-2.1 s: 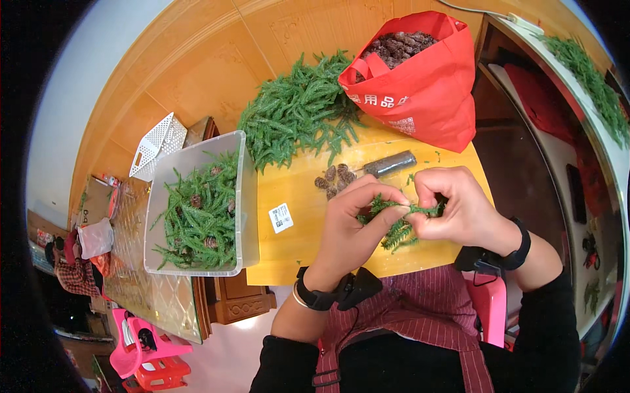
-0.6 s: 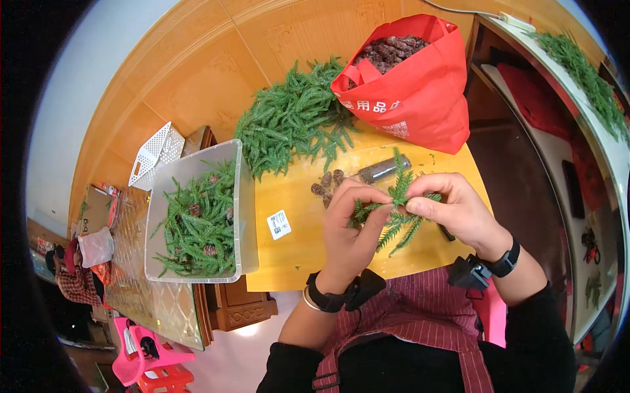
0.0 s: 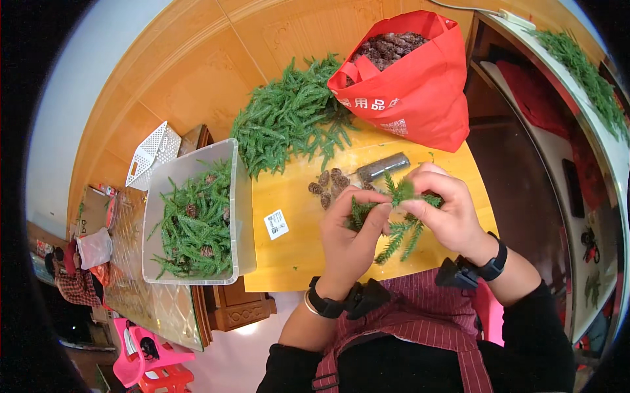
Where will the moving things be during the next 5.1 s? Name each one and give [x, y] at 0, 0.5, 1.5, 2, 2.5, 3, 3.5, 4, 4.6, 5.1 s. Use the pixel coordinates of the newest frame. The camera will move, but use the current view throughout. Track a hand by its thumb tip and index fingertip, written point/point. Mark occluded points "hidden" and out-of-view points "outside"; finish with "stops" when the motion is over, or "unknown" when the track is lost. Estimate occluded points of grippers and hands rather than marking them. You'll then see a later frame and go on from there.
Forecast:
green artificial pine sprig: [399, 204] [398, 203] [404, 217] [405, 206] [409, 209] [407, 208] [413, 210] [415, 210] [423, 209] [432, 192]
left hand: [386, 209]/[384, 202] [382, 203]/[379, 198] [396, 209]/[394, 202] [394, 199]/[394, 195] [395, 210]/[393, 200] [398, 239]/[412, 239] [403, 244]/[416, 241] [406, 232]/[413, 230] [424, 240]/[421, 200] [425, 221]/[436, 203]
right hand: [404, 207]/[405, 198] [402, 210]/[401, 188] [414, 215]/[409, 212] [414, 212]/[427, 206] [417, 213]/[426, 198] [428, 234]/[420, 227] [429, 241]/[424, 233] [426, 234]/[425, 220] [440, 214]/[441, 204] [449, 219]/[449, 214]

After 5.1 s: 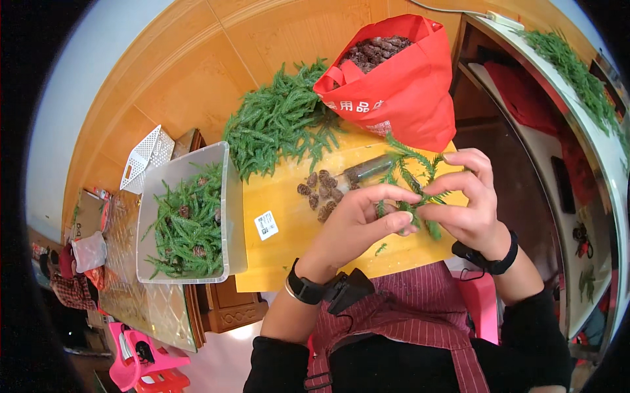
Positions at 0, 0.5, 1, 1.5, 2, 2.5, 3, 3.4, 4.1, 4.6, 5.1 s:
green artificial pine sprig: [413, 189] [414, 188] [406, 179] [391, 187] [382, 178] stops
yellow and black needle-nose pliers: [430, 227] [430, 227] [428, 214] [427, 207] [433, 229] [431, 227] [430, 227] [431, 226] [436, 223] [439, 225] [442, 223]
left hand: [407, 217]/[418, 200] [407, 207]/[408, 199] [410, 207]/[404, 193] [400, 220]/[392, 202] [378, 204]/[371, 190] [372, 205]/[364, 208] [372, 208]/[375, 194] [374, 210]/[374, 195] [382, 202]/[379, 190] [381, 203]/[377, 192] [383, 206]/[381, 197]
right hand: [431, 215]/[430, 209] [430, 214]/[429, 218] [424, 224]/[420, 221] [427, 221]/[436, 194] [454, 260]/[445, 258] [445, 263]/[434, 248] [446, 260]/[441, 256] [446, 258]/[457, 255] [449, 260]/[444, 252] [455, 257]/[443, 253] [456, 262]/[453, 251]

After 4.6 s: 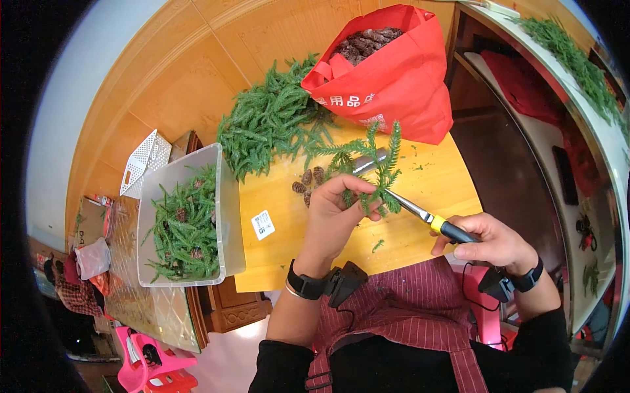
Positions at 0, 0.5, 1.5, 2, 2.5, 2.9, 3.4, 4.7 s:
green artificial pine sprig: [374, 171] [378, 172] [385, 177] [371, 168] [374, 168] stops
left hand: [374, 200]/[370, 189] [376, 203]/[373, 194] [379, 202]/[377, 193] [369, 191]/[363, 183] [373, 194]/[367, 187] [373, 190]/[370, 188] [376, 189]/[371, 186] [373, 185]/[372, 183]
right hand: [453, 255]/[441, 250] [453, 260]/[451, 249] [457, 256]/[458, 249] [453, 257]/[440, 238] [448, 252]/[447, 250] [451, 250]/[450, 250] [451, 251]/[461, 244] [452, 252]/[460, 251]

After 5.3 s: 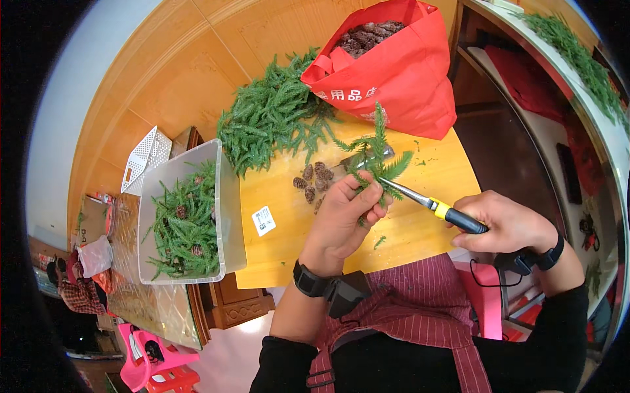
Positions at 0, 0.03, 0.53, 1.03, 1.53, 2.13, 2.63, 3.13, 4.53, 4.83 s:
right hand: [458, 247]/[475, 233] [458, 246]/[481, 232] [457, 251]/[458, 247] [460, 247]/[472, 238] [459, 243]/[465, 234] [458, 253]/[461, 249] [461, 251]/[471, 243] [458, 247]/[466, 238] [450, 252]/[454, 248] [455, 260]/[448, 261]

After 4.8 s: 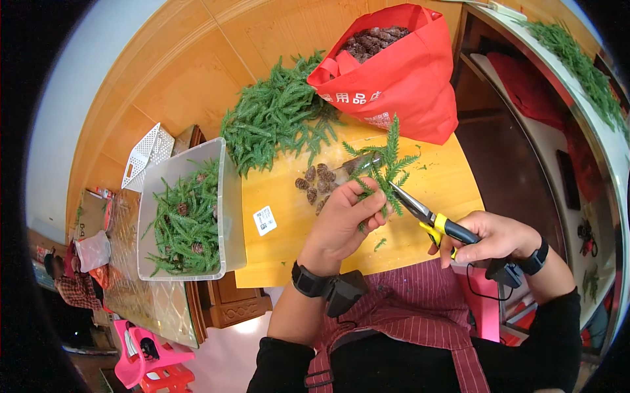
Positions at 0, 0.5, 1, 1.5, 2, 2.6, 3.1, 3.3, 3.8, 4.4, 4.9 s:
green artificial pine sprig: [386, 168] [366, 172] [348, 205] [384, 262] [394, 211] [373, 203] [365, 198] [369, 202] [370, 220] [355, 232] [303, 215]
yellow and black needle-nose pliers: [437, 223] [435, 216] [433, 234] [441, 177] [414, 148] [426, 166] [407, 208] [403, 208] [395, 216] [385, 224] [409, 201]
left hand: [378, 194]/[377, 189] [361, 207]/[327, 163] [354, 208]/[348, 182] [381, 233]/[377, 232] [384, 239]/[358, 216] [371, 209]/[374, 204] [362, 211]/[361, 202] [367, 211]/[365, 208] [368, 218]/[363, 224] [359, 224]/[356, 232] [319, 224]/[304, 224]
right hand: [454, 263]/[447, 264] [450, 241]/[441, 248] [458, 268]/[450, 276] [436, 232]/[437, 218] [406, 193]/[410, 188] [421, 204]/[425, 195] [414, 246]/[418, 244] [414, 245]/[410, 238] [413, 252]/[405, 240] [397, 254]/[408, 250] [419, 224]/[431, 216]

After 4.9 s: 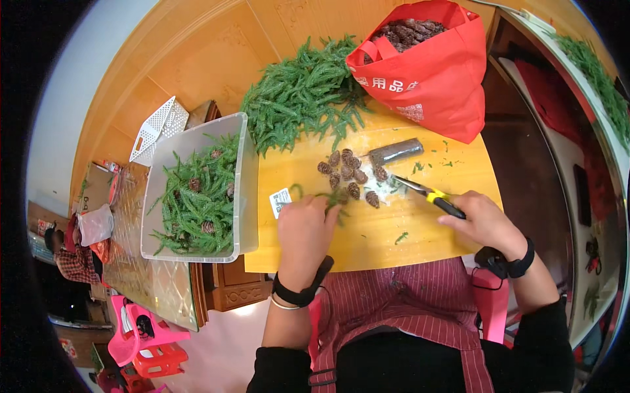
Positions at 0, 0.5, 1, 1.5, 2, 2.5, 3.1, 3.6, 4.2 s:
green artificial pine sprig: [330, 200] [294, 220] stops
yellow and black needle-nose pliers: [433, 196] [448, 190] hidden hidden hidden [471, 188] stops
small brown pine cone: [341, 196] [334, 198] [342, 194] [340, 183] [363, 167] [370, 167] [372, 169] [376, 175] [370, 178]
thin brown wire: hidden hidden hidden hidden [397, 158] [398, 160] [393, 166] [392, 168] [359, 169]
left hand: [341, 211]/[325, 210] [334, 192]/[326, 183] [345, 197]/[339, 186] [330, 185]/[332, 170] [366, 181]/[355, 150] [375, 185]/[358, 152] [380, 187]/[356, 156] [383, 192]/[361, 161] [346, 171]/[360, 159]
right hand: [443, 221]/[454, 213] [461, 209]/[465, 199] [361, 154]/[360, 152] [334, 124]/[336, 122] [397, 159]/[406, 153] [396, 166]/[408, 157] [397, 172]/[412, 165] [396, 171]/[410, 163] [394, 170]/[401, 164]

